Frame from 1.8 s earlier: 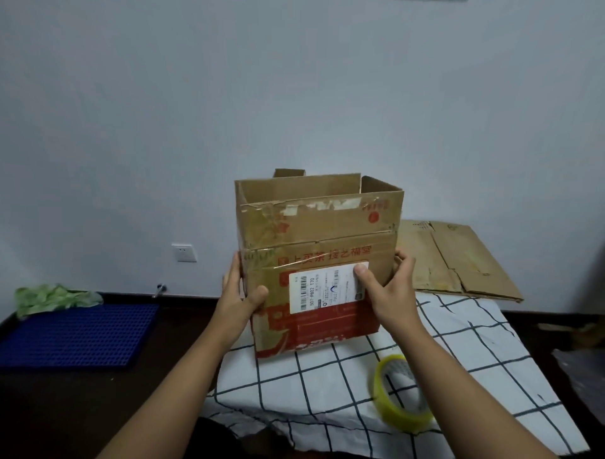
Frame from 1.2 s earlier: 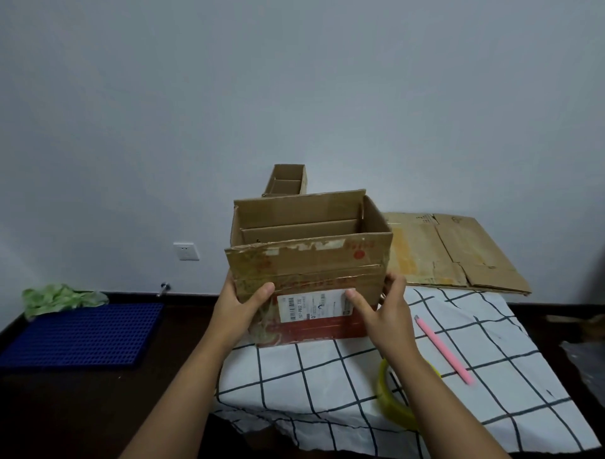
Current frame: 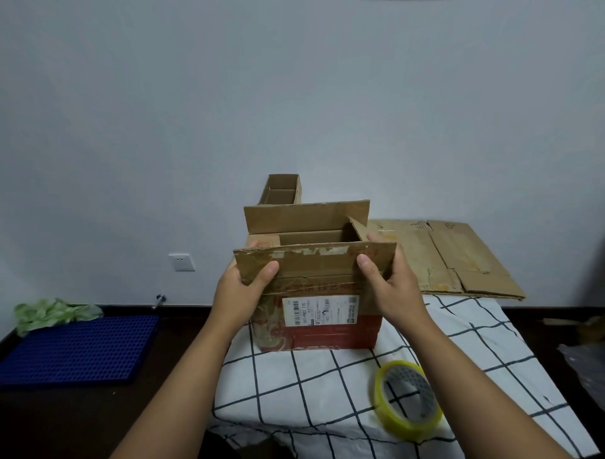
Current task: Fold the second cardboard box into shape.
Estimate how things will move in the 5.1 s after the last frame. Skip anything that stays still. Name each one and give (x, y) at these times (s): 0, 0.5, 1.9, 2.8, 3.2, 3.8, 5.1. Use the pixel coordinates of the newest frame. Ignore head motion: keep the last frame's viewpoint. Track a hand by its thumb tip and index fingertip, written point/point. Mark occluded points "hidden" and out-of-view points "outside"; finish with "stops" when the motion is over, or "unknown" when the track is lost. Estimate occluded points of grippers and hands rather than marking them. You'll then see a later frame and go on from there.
brown and red cardboard box with shipping label: (315, 282) (314, 282) (314, 288) (314, 293) (321, 298) stops
left hand: (277, 259)/(264, 247) (254, 251)/(265, 251) (266, 248)/(261, 237) (285, 263)/(259, 241) (280, 259)/(266, 242) (307, 264)/(305, 242) (323, 277)/(310, 245)
right hand: (361, 258)/(368, 237) (369, 248)/(376, 242) (363, 252)/(361, 236) (357, 241)/(362, 237) (370, 247)/(365, 235) (327, 248)/(329, 226) (392, 277)/(397, 266)

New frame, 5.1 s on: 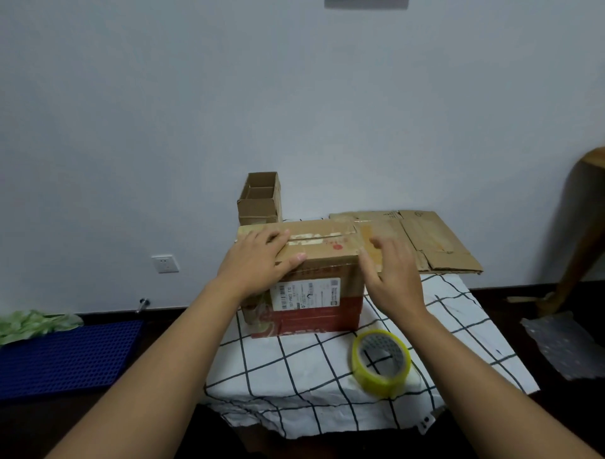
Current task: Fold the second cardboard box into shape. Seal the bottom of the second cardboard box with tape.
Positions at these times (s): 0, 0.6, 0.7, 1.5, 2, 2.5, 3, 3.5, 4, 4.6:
yellow roll of packing tape: (381, 362) (378, 360) (378, 360) (339, 240) (308, 218) (307, 219) (308, 217) (307, 218) (305, 214) (294, 216)
left hand: (302, 255)/(289, 230) (301, 253)/(293, 234) (301, 253)/(293, 234) (277, 240)/(285, 229) (280, 234)/(280, 209) (275, 225)/(278, 215) (274, 226)/(282, 217) (277, 217)/(280, 217) (277, 217)/(279, 213) (258, 211)/(261, 219)
right hand: (361, 251)/(366, 242) (378, 394)/(376, 371) (385, 390)/(378, 366) (347, 261)/(347, 252) (304, 241)/(298, 221) (301, 242)/(297, 219) (303, 243)/(300, 224) (304, 242)/(299, 224) (304, 236)/(299, 217) (293, 230)/(308, 189)

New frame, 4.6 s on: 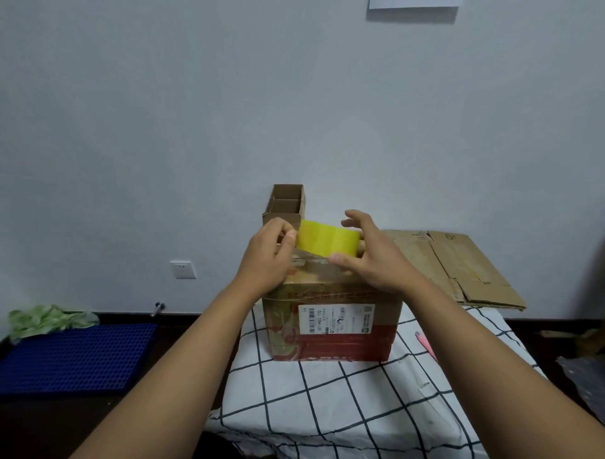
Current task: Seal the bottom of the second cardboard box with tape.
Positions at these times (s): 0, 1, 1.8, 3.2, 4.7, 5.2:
yellow roll of packing tape: (328, 239) (322, 231) (298, 232) (304, 236) (303, 236) (309, 236)
left hand: (290, 231)/(292, 240) (284, 238)/(285, 242) (263, 245)/(259, 245) (260, 269)/(267, 263) (287, 270)/(261, 243) (284, 264)/(268, 240)
right hand: (329, 257)/(344, 211) (334, 240)/(343, 199) (305, 246)/(317, 223) (315, 239)/(317, 229) (309, 249)/(318, 232) (325, 239)/(324, 221)

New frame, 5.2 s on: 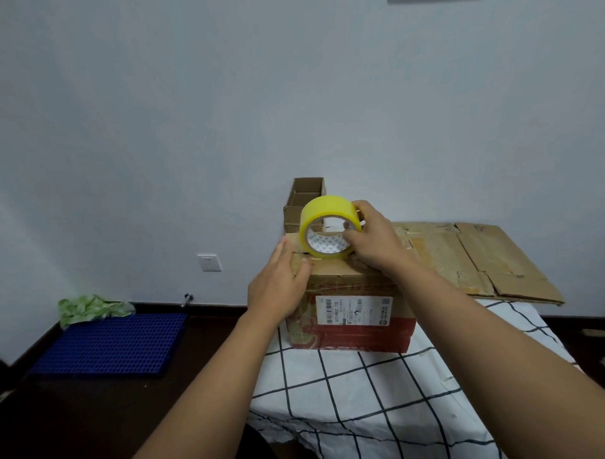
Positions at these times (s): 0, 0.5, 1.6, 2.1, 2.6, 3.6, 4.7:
yellow roll of packing tape: (330, 227) (341, 226) (366, 225) (362, 226) (364, 224) (376, 225) (421, 224)
left hand: (305, 255)/(289, 232) (307, 256)/(298, 238) (328, 253)/(320, 246) (344, 267)/(326, 240) (343, 259)/(327, 231) (356, 258)/(344, 236) (378, 269)/(354, 237)
right hand: (346, 230)/(344, 213) (350, 237)/(362, 209) (381, 225)/(387, 212) (369, 237)/(386, 229) (367, 238)/(387, 226) (380, 242)/(392, 229) (441, 228)/(436, 221)

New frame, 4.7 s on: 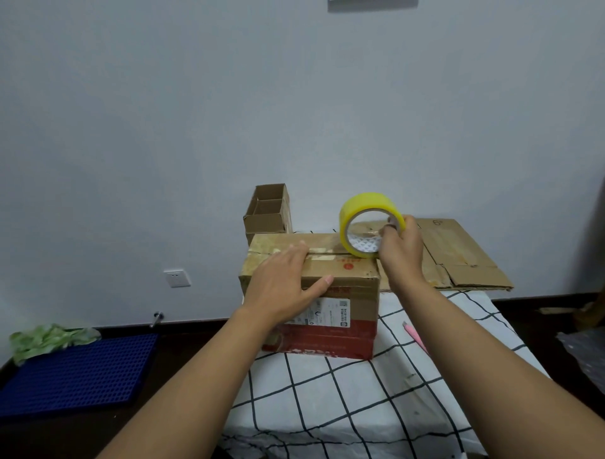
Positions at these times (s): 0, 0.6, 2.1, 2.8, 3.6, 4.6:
yellow roll of packing tape: (371, 225) (367, 227) (402, 229) (407, 248) (411, 253) (420, 282)
left hand: (330, 274)/(308, 243) (343, 281)/(325, 243) (361, 285)/(338, 237) (361, 282)/(351, 243) (386, 278)/(375, 233) (386, 282)/(383, 252)
right hand: (388, 229)/(384, 221) (374, 239)/(376, 232) (418, 232)/(419, 230) (407, 264)/(411, 253) (385, 266)/(391, 258) (414, 299)/(416, 283)

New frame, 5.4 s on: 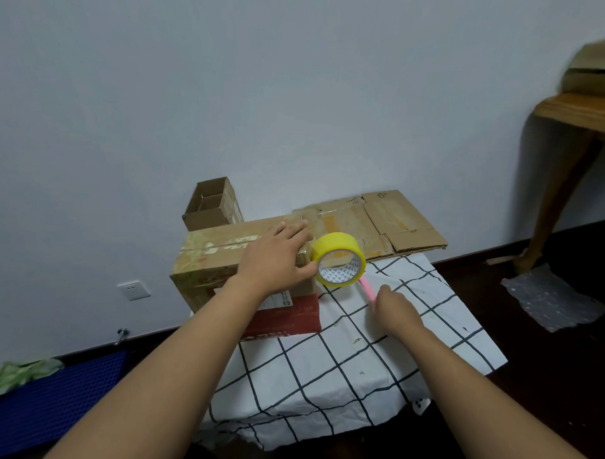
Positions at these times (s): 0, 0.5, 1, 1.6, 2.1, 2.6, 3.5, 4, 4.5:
yellow roll of packing tape: (337, 259) (337, 259) (337, 259) (337, 259) (337, 259) (337, 259) (337, 259) (336, 259) (348, 253)
pink utility knife: (370, 294) (365, 205) (356, 217) (348, 221) (348, 222) (352, 225) (359, 305) (360, 314) (360, 314)
left hand: (318, 261)/(313, 235) (318, 260)/(312, 234) (316, 257)/(301, 215) (316, 255)/(300, 215) (317, 254)/(301, 216) (316, 255)/(301, 218) (315, 255)/(300, 219) (315, 255)/(300, 219) (315, 255)/(309, 221)
right hand: (375, 302)/(383, 304) (363, 230)/(359, 209) (354, 217)/(340, 217) (344, 223)/(331, 222) (344, 222)/(330, 225) (350, 223)/(335, 229) (364, 311)/(362, 300) (357, 262)/(363, 243) (364, 256)/(360, 247)

